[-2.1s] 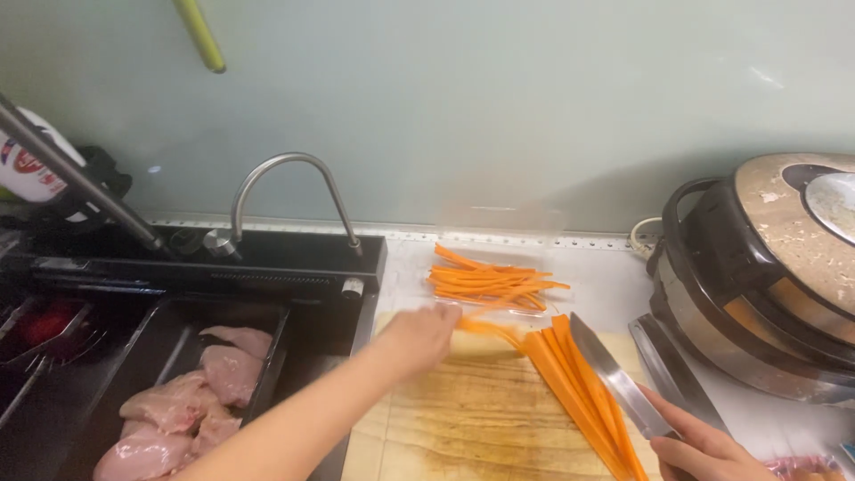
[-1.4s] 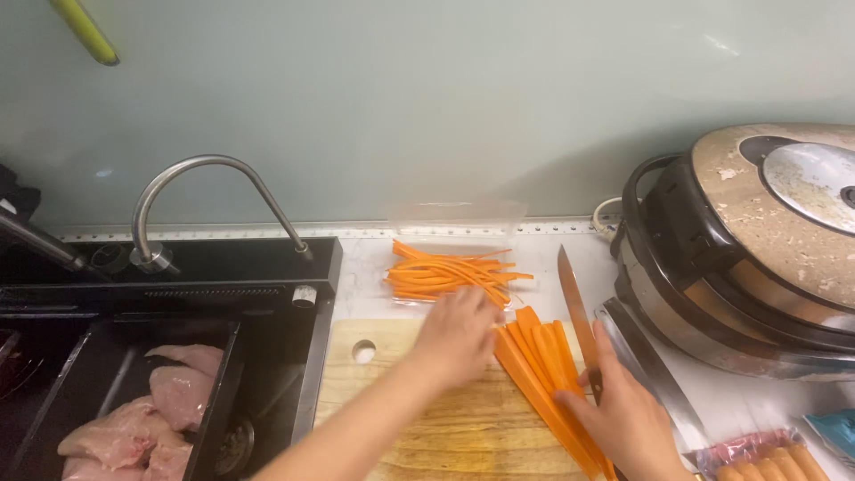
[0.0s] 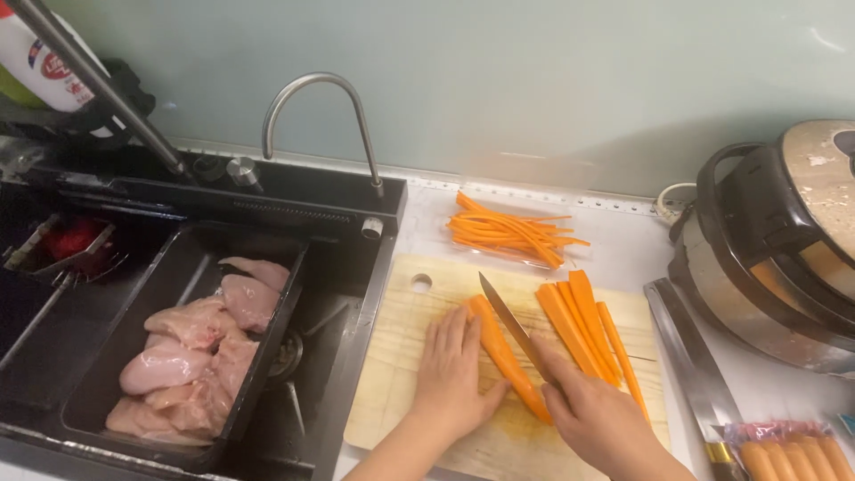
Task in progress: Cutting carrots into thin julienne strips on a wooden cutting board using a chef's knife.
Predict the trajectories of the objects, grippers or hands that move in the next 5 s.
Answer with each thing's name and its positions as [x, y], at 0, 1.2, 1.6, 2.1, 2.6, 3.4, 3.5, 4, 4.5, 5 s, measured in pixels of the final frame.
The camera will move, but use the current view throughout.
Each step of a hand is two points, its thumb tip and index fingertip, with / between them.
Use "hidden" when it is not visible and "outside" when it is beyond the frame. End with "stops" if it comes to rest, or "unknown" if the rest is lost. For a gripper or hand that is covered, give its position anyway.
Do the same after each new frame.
chef's knife with dark handle: [532, 353] [562, 399] [628, 455] [534, 372] [559, 394] [659, 451] [611, 403] [535, 366] [543, 378] outside
right hand: [547, 390]/[535, 333] [574, 415]/[543, 360] outside/[614, 429] [530, 381]/[513, 331] [559, 395]/[524, 344] outside/[636, 431] [623, 442]/[585, 383] [531, 374]/[514, 323] [541, 384]/[510, 326] outside/[629, 450]

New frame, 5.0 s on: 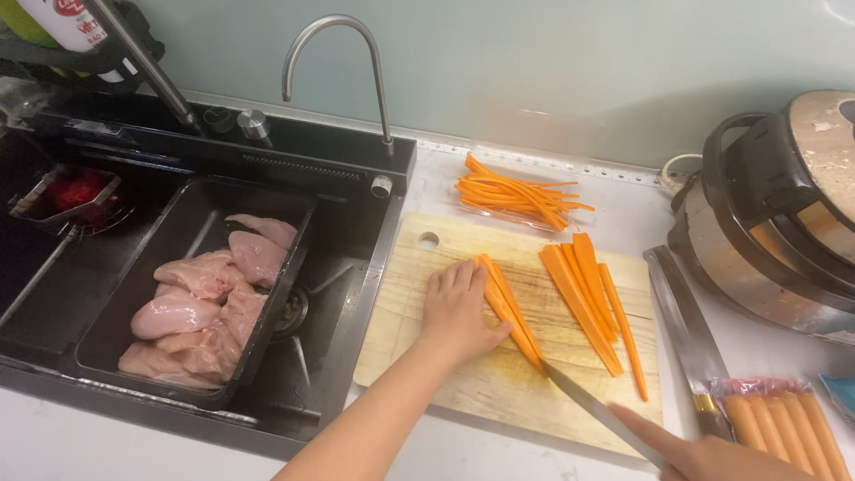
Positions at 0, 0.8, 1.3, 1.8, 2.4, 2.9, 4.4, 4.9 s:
chef's knife with dark handle: [637, 442] [538, 327] [546, 323] [617, 415] [576, 345] [531, 321] [649, 458] [535, 329]
left hand: [506, 326]/[477, 265] [475, 274]/[465, 277] stops
right hand: [667, 464]/[624, 409] [537, 329]/[519, 282] [541, 324]/[508, 274] [640, 436]/[597, 376] [569, 357]/[553, 307] [527, 326]/[513, 281] [686, 473]/[650, 439] [530, 335]/[518, 290]

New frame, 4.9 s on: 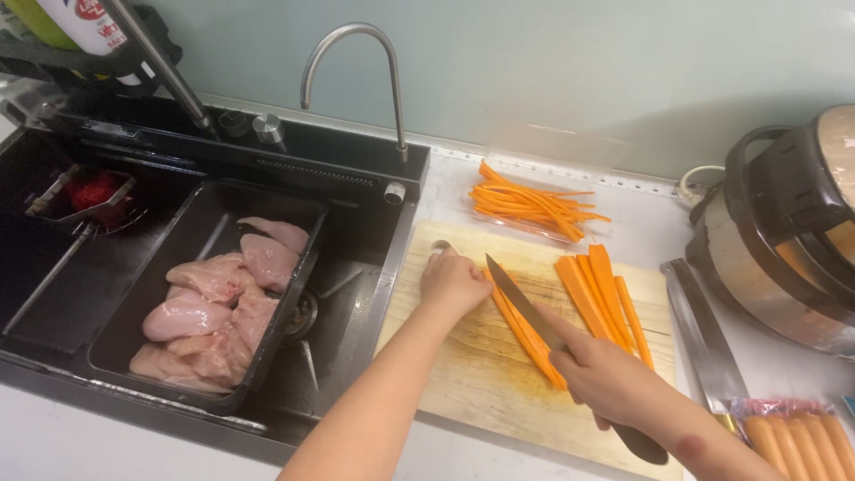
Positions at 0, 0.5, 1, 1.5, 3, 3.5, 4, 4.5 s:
chef's knife with dark handle: [556, 345] [544, 339] [574, 369] [629, 434] [591, 323] [673, 327] [662, 280] [613, 275]
long tapered carrot slab: [525, 331] [523, 329] [524, 326] [522, 322] [492, 324] [537, 202] hidden hidden
narrow carrot slice: [637, 329] [637, 329] [637, 329] [637, 329] [637, 329] [637, 329] [637, 329] [592, 317]
left hand: [489, 285]/[479, 290] [493, 287]/[477, 290] [490, 285]/[480, 288] [491, 284]/[481, 288] [495, 323]/[501, 313] [546, 206]/[557, 195] [581, 259]/[586, 238] [587, 287]/[578, 283]
right hand: [551, 352]/[538, 304] [540, 342]/[525, 294] [576, 373]/[539, 315] [647, 455]/[606, 388] [553, 356]/[617, 290] [641, 362]/[705, 320] [637, 312]/[697, 263] [592, 321]/[649, 246]

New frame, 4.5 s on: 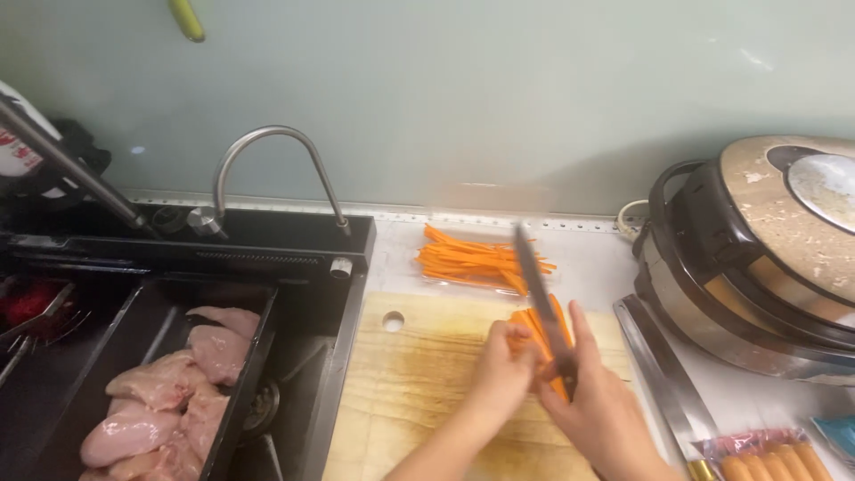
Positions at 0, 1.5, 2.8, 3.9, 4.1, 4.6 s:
chef's knife with dark handle: [554, 334] [505, 407] [553, 474] [657, 453] [611, 380] [597, 340]
narrow carrot slice: [548, 371] [490, 404] [489, 400] [497, 407] [488, 385] [484, 382]
left hand: [537, 343]/[529, 338] [479, 412]/[453, 356] [487, 418]/[457, 359] [456, 365]/[467, 354] [447, 380]/[451, 369] [442, 370]/[451, 351]
right hand: [541, 385]/[583, 299] [514, 427]/[495, 367] outside/[532, 426] outside/[649, 442] [602, 439]/[618, 362] [572, 386]/[616, 325]

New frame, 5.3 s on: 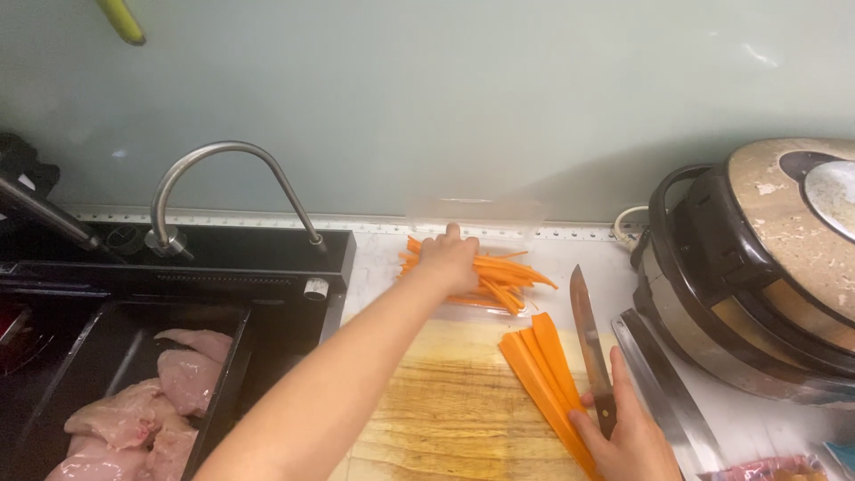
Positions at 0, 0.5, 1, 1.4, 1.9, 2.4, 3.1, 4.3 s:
chef's knife with dark handle: [594, 361] [603, 359] [608, 379] [520, 447] [509, 464] [503, 471] outside [493, 472]
wide tapered carrot slab: [541, 387] [563, 403] [564, 406] [480, 418] [477, 420] [476, 423] [478, 419] [474, 428]
left hand: [467, 276]/[467, 250] [539, 340]/[521, 316] [544, 352]/[536, 327] [452, 394]/[435, 371] [451, 384]/[434, 370] [450, 387]/[432, 373] [448, 386]/[432, 377] [441, 395]/[440, 412]
right hand: [573, 413]/[620, 349] [574, 401]/[631, 339] [578, 424]/[641, 347] outside/[523, 410] outside/[504, 417] outside/[483, 414] outside outside/[468, 408]

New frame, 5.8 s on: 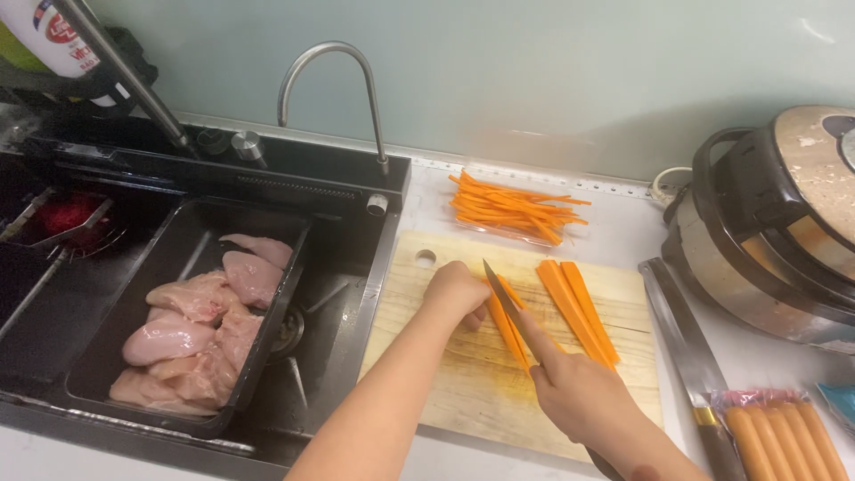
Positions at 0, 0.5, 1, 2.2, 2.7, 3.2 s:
chef's knife with dark handle: [537, 354] [532, 339] [575, 405] [522, 349] [568, 399] [642, 368]
left hand: [483, 291]/[480, 303] [481, 288]/[479, 300] [483, 289]/[480, 300] [481, 293]/[480, 305] [481, 290]/[480, 301] [498, 300]/[520, 281]
right hand: [541, 370]/[528, 311] [536, 348]/[512, 291] [590, 418]/[552, 355] [525, 351]/[510, 291] [590, 419]/[548, 352] [638, 399]/[627, 347]

